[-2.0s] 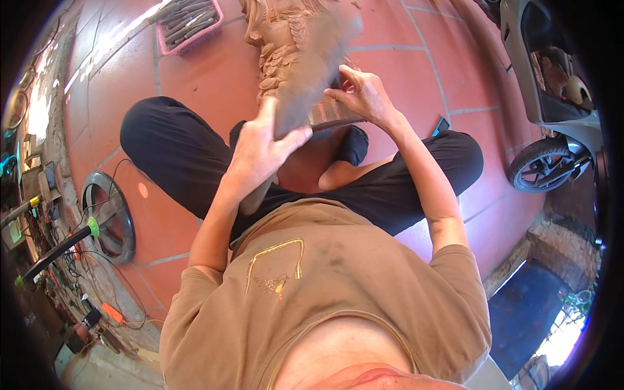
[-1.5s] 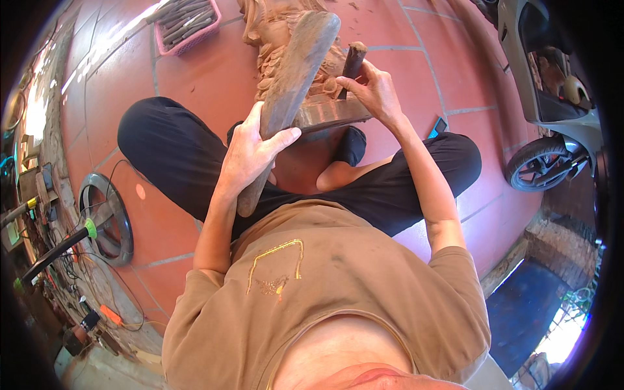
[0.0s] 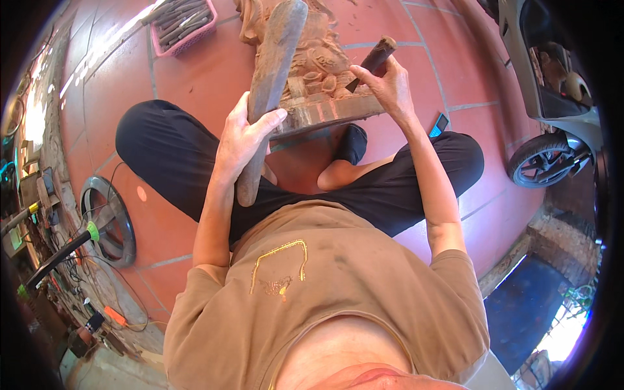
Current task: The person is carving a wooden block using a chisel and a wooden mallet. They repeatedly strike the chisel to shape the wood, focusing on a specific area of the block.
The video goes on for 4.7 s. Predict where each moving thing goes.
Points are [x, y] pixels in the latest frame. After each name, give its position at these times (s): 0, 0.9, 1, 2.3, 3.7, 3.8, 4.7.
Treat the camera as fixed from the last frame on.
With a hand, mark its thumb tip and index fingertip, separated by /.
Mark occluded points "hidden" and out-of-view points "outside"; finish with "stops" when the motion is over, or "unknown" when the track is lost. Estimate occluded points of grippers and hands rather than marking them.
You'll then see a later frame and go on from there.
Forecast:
long wooden mallet: [266, 93] [277, 90] [277, 90] [273, 88] [267, 87] [266, 84] [272, 77]
dark-handled chisel: [371, 64] [362, 68] [363, 69] [351, 70] [332, 63] stops
right hand: [352, 68]/[366, 62] [344, 66]/[359, 66] [344, 69]/[358, 69] [337, 81]/[339, 67] [325, 77]/[327, 58] [326, 79]/[328, 60] [326, 82]/[329, 65]

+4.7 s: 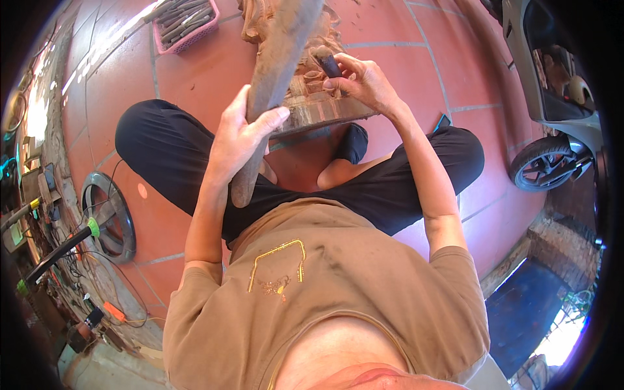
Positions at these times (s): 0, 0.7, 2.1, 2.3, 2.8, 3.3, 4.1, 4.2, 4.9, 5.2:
long wooden mallet: [270, 80] [269, 60] [303, 45] [311, 29] [305, 36] [321, 35] [319, 53] [313, 44] [335, 53] [345, 51]
dark-handled chisel: [331, 69] [366, 60] [350, 65] [349, 66] [370, 62] [365, 66] [365, 65] [372, 65] stops
left hand: [284, 110]/[273, 100] [294, 75]/[278, 58] [319, 71]/[301, 50] [333, 58]/[311, 34] [329, 56]/[310, 40] [349, 59]/[328, 34] [331, 74]/[310, 57] [328, 68]/[307, 52] [344, 77]/[324, 53] [353, 77]/[328, 58]
right hand: [326, 84]/[329, 66] [355, 68]/[359, 60] [344, 78]/[343, 56] [344, 77]/[344, 58] [359, 67]/[363, 64] [355, 74]/[356, 63] [358, 74]/[359, 62] [362, 72]/[362, 61] [364, 72]/[362, 62] [367, 73]/[363, 62]

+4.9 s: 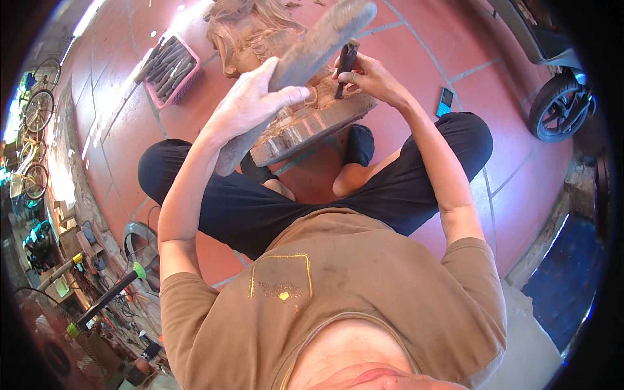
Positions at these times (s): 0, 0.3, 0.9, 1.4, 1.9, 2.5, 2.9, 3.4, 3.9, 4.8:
long wooden mallet: [293, 71] [301, 66] [274, 71] [295, 76] [300, 80] [281, 73] [284, 68] [285, 75] [265, 71] [220, 82]
dark-handled chisel: [346, 66] [347, 66] [359, 58] [343, 71] [346, 72] [362, 62] [350, 66] [351, 67] [363, 51] [291, 78]
left hand: [305, 92]/[286, 74] [314, 89]/[292, 77] [294, 87]/[274, 73] [308, 94]/[284, 76] [309, 102]/[286, 79] [296, 91]/[275, 72] [297, 87]/[280, 67] [305, 89]/[283, 71] [285, 81]/[268, 64] [244, 73]/[239, 68]
right hand: [339, 74]/[334, 65] [342, 74]/[336, 65] [350, 67]/[347, 57] [338, 79]/[335, 64] [342, 77]/[343, 63] [354, 71]/[351, 60] [346, 78]/[345, 65] [346, 76]/[344, 63] [354, 59]/[353, 50] [287, 93]/[291, 78]

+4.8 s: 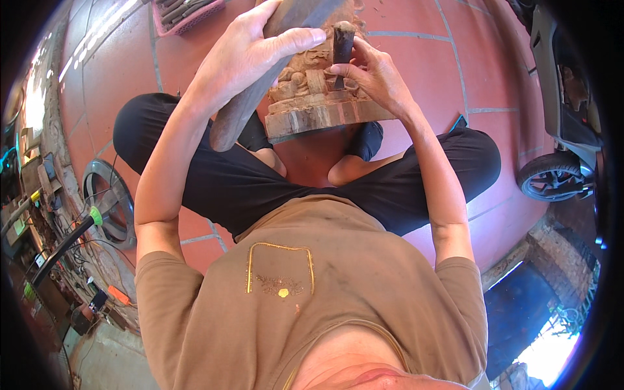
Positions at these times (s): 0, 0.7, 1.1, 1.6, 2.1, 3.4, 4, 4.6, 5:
long wooden mallet: [278, 29] [250, 32] [284, 59] [285, 54] [272, 43] [265, 47] [271, 55] [251, 50] [259, 50]
dark-handled chisel: [342, 54] [341, 54] [341, 58] [342, 55] [339, 54] [344, 51] [324, 59] [362, 47] [363, 48]
left hand: [320, 34]/[306, 22] [286, 34]/[272, 22] [297, 80]/[281, 55] [301, 76]/[281, 53] [301, 59]/[283, 37] [290, 63]/[275, 44] [283, 74]/[269, 54] [276, 64]/[262, 50] [283, 66]/[268, 50]
right hand: [333, 69]/[340, 53] [333, 68]/[339, 54] [333, 70]/[340, 55] [337, 67]/[343, 50] [332, 68]/[339, 49] [335, 64]/[337, 47] [321, 74]/[325, 50] [352, 56]/[358, 43] [352, 59]/[353, 46]

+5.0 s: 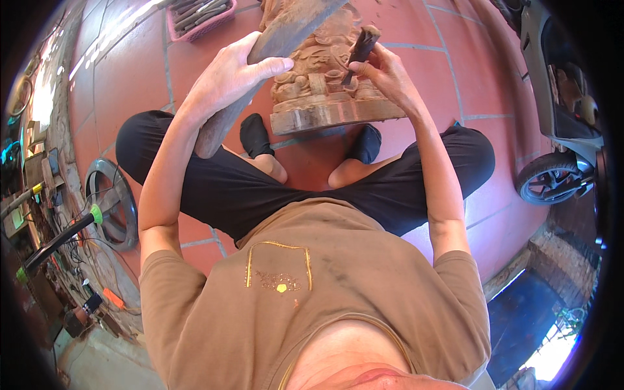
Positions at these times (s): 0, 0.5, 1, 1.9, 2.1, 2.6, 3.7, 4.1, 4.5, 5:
long wooden mallet: [268, 49] [274, 45] [288, 52] [274, 54] [275, 54] [281, 54] [317, 65] [322, 63] [348, 22] [301, 42]
dark-handled chisel: [360, 54] [348, 61] [348, 62] [356, 67] [353, 68] [361, 74] [354, 85] [349, 81] [352, 76] [360, 78]
left hand: [289, 62]/[276, 51] [296, 60]/[284, 46] [307, 72]/[287, 51] [291, 71]/[272, 52] [291, 70]/[273, 50] [296, 74]/[276, 50] [323, 91]/[312, 47] [329, 81]/[321, 38] [363, 61]/[346, 21] [312, 66]/[296, 31]
right hand: [350, 63]/[351, 52] [341, 74]/[339, 59] [340, 76]/[340, 59] [340, 75]/[344, 62] [336, 76]/[341, 65] [341, 80]/[349, 75] [340, 81]/[350, 74] [334, 80]/[344, 75] [335, 80]/[344, 76] [342, 81]/[349, 77]

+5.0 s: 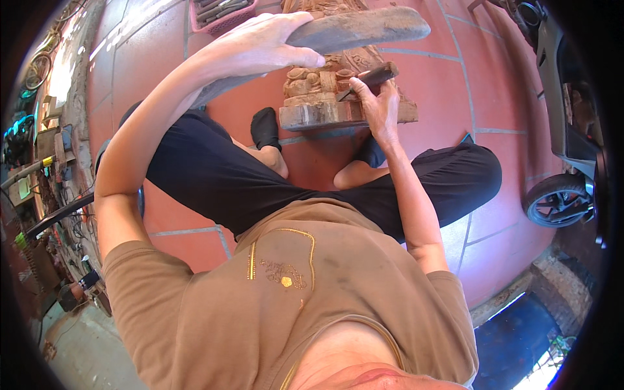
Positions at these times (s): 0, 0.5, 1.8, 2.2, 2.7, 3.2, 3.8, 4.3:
long wooden mallet: [310, 38] [286, 23] [283, 41] [289, 58] [276, 46] [286, 43] [288, 43] [315, 77]
dark-handled chisel: [370, 79] [368, 74] [340, 72] [350, 72] [363, 80] [371, 68] [356, 80] hidden
left hand: [318, 61]/[306, 28] [311, 44]/[297, 23] [306, 60]/[293, 29] [299, 81]/[287, 54] [293, 65]/[281, 32] [304, 63]/[291, 35] [304, 65]/[293, 31] [308, 101]/[308, 59]
right hand: [352, 81]/[359, 77] [350, 76]/[358, 72] [324, 88]/[343, 79] [334, 88]/[347, 80] [346, 86]/[354, 76] [354, 74]/[360, 63] [338, 87]/[347, 75] [335, 87]/[345, 78]

